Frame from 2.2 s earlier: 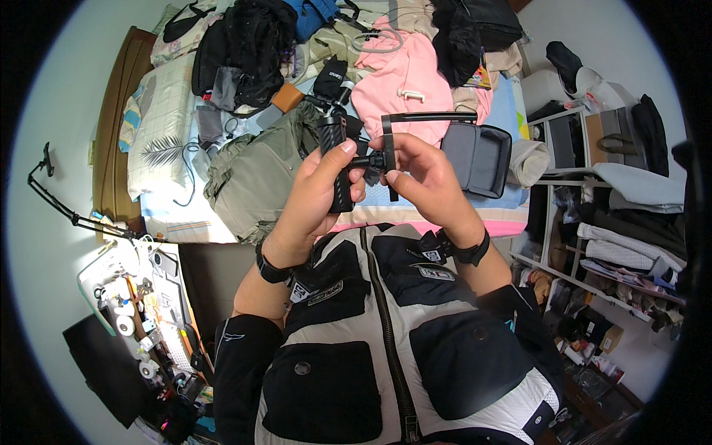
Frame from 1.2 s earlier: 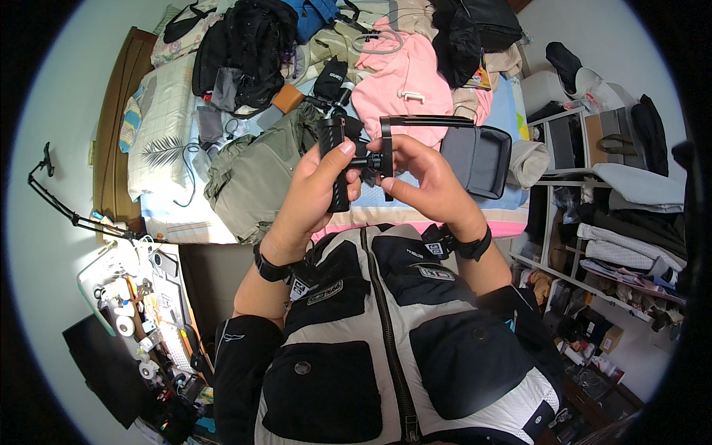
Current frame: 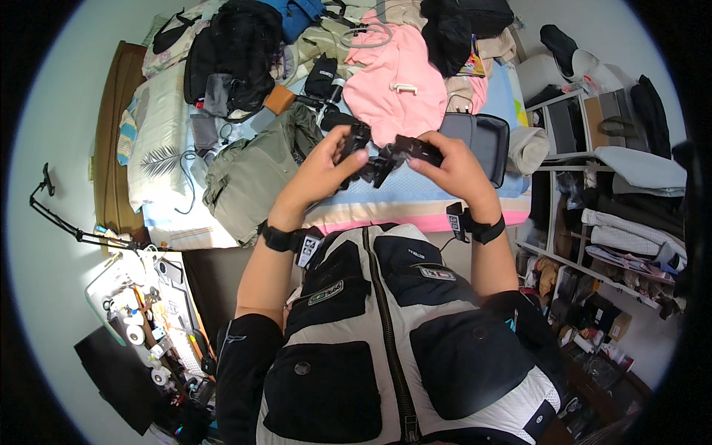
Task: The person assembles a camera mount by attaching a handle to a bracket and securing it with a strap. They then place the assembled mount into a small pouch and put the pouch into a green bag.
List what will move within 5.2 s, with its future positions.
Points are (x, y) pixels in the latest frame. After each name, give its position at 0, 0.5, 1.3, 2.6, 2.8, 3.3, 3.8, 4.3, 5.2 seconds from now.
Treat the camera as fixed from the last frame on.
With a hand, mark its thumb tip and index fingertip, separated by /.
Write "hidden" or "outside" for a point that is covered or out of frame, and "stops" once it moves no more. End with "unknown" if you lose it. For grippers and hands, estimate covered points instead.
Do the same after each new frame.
black carbon-pattern handle grip: (355, 145) (417, 138) (393, 173) (480, 150) (466, 171) (432, 168) (422, 169) (420, 137) (446, 136)
black L-shaped camera bracket: (412, 149) (443, 156) (417, 175) (430, 146) (427, 151) (408, 160) (403, 170) (406, 160) (426, 161)
small gray drawstring pouch: (375, 172) (388, 160) (386, 177) (394, 162) (393, 158) (388, 162) (386, 160) (387, 161) (397, 165)
left hand: (364, 154)/(365, 133) (383, 156)/(372, 165) (377, 168)/(377, 169) (384, 143)/(387, 145) (381, 140)/(384, 143) (379, 143)/(384, 146) (378, 145)/(381, 146) (380, 147)/(382, 147) (388, 151)/(386, 139)
right hand: (410, 166)/(419, 148) (444, 167)/(453, 157) (419, 183)/(422, 175) (421, 133)/(402, 140) (410, 143)/(397, 140) (389, 159)/(394, 144) (403, 149)/(401, 155) (418, 138)/(402, 144) (417, 138)/(406, 141)

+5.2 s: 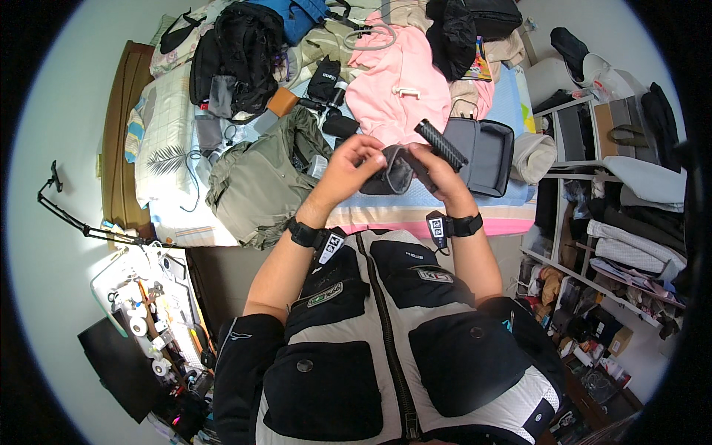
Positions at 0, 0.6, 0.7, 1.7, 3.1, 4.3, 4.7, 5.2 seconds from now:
black carbon-pattern handle grip: (442, 145) (467, 145) (467, 145) (391, 127) (346, 124) (346, 139) stops
black L-shaped camera bracket: (421, 170) (440, 170) (440, 170) (389, 153) (370, 167) (368, 174) (371, 177) (370, 181)
small gray drawstring pouch: (389, 175) (391, 171) (391, 171) (380, 186) (374, 199) (367, 198) (360, 200) (368, 212)
left hand: (379, 160)/(379, 147) (361, 170)/(388, 165) (358, 168)/(387, 164) (375, 150)/(384, 154) (361, 138)/(367, 143) (361, 163)/(369, 156) (357, 166)/(367, 158) (360, 191)/(374, 162)
right hand: (412, 146)/(401, 150) (430, 140)/(421, 144) (429, 141)/(422, 145) (401, 149)/(395, 144) (393, 167)/(383, 155) (396, 186)/(404, 176) (391, 192)/(400, 181) (396, 190)/(404, 178)

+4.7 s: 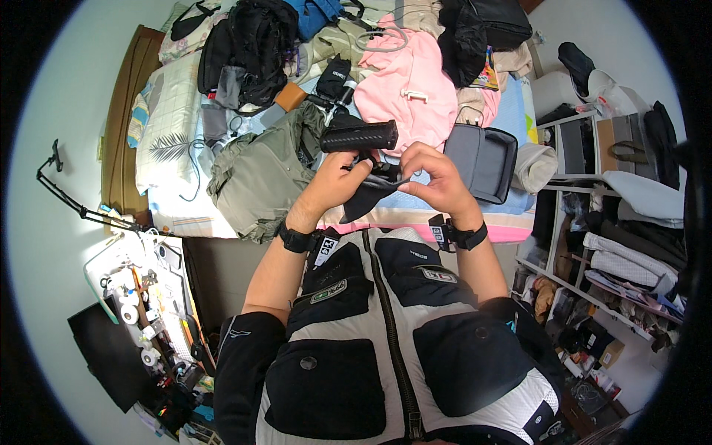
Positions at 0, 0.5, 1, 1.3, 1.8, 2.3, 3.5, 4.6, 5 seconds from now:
black carbon-pattern handle grip: (358, 137) (361, 138) (357, 136) (352, 135) (365, 149) (336, 161) (375, 167) (387, 155) (403, 140)
black L-shaped camera bracket: (380, 174) (380, 177) (379, 179) (381, 176) (382, 186) (357, 199) (387, 196) (381, 193) (389, 183)
small gray drawstring pouch: (368, 196) (377, 207) (375, 209) (377, 206) (363, 218) (349, 222) (368, 225) (357, 208) (357, 190)
left hand: (367, 162)/(377, 155) (369, 186)/(385, 159) (373, 174)/(385, 152) (373, 176)/(378, 149) (373, 192)/(372, 178) (347, 199)/(350, 186) (374, 202)/(367, 183) (358, 177)/(368, 180) (350, 162)/(368, 161)
right hand: (400, 190)/(409, 179) (406, 187)/(415, 176) (403, 190)/(409, 181) (401, 188)/(408, 180) (404, 216)/(409, 216) (509, 372)/(478, 321) (374, 199)/(364, 184) (375, 173)/(373, 159) (391, 154)/(387, 145)

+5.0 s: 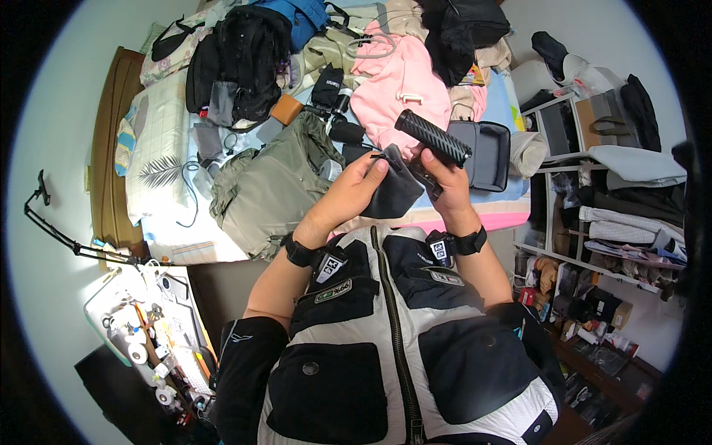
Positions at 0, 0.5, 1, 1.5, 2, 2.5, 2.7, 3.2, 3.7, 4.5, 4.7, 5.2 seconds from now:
right hand: (424, 152)/(417, 144) (402, 174)/(401, 157) (402, 175)/(402, 166) (404, 175)/(405, 166) (404, 172)/(404, 165) (403, 170)/(400, 153) (405, 172)/(404, 162) (405, 171)/(410, 166) (404, 164)/(402, 152) (404, 169)/(405, 163) stops

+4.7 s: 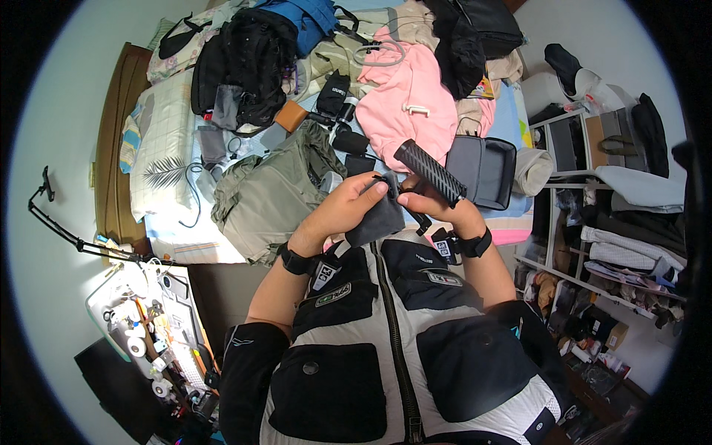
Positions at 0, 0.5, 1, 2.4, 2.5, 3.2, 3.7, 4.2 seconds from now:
black carbon-pattern handle grip: (431, 172) (433, 170) (431, 171) (419, 158) (417, 157) (418, 159) (416, 157) (444, 154)
black L-shaped camera bracket: (415, 214) (418, 212) (417, 213) (412, 199) (412, 197) (413, 201) (416, 208) (410, 225)
small gray drawstring pouch: (377, 216) (380, 216) (379, 219) (381, 215) (381, 215) (382, 219) (385, 223) (391, 234)
left hand: (385, 184)/(393, 191) (387, 185)/(394, 191) (386, 187)/(393, 194) (380, 182)/(387, 192) (379, 182)/(386, 192) (380, 187)/(388, 195) (381, 191)/(391, 198) (378, 232)/(385, 205)
right hand: (400, 201)/(403, 191) (403, 199)/(403, 187) (404, 199)/(405, 185) (407, 187)/(407, 164) (409, 189)/(408, 164) (410, 192)/(408, 166) (418, 192)/(408, 172) (439, 186)/(431, 170)

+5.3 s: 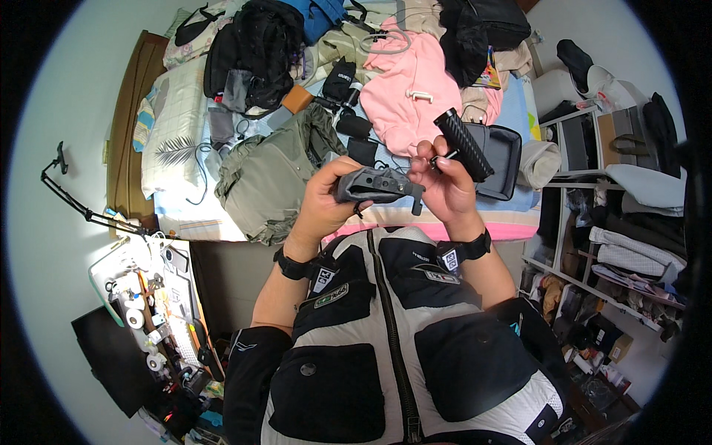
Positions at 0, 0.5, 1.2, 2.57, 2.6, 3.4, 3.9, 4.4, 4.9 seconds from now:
black carbon-pattern handle grip: (464, 146) (449, 153) (445, 150) (438, 191) (438, 192) (440, 189) (441, 193) (470, 169) (445, 178)
black L-shaped camera bracket: (388, 186) (389, 185) (391, 183) (386, 165) (385, 166) (388, 165) (378, 162) (389, 166) (383, 165)
small gray drawstring pouch: (364, 189) (367, 191) (368, 191) (369, 184) (369, 184) (369, 185) (361, 170) stops
left hand: (375, 203)/(363, 177) (373, 194)/(367, 178) (372, 192)/(367, 175) (367, 165)/(368, 164) (367, 165)/(368, 164) (367, 164)/(371, 166) (369, 171)/(363, 160) (364, 175)/(354, 156) (368, 181)/(361, 158)
right hand: (440, 159)/(441, 150) (402, 184)/(423, 164) (405, 188)/(420, 161) (401, 181)/(408, 158) (402, 179)/(410, 158) (415, 167)/(409, 152) (394, 192)/(409, 162) (425, 166)/(422, 148) (403, 167)/(415, 152)

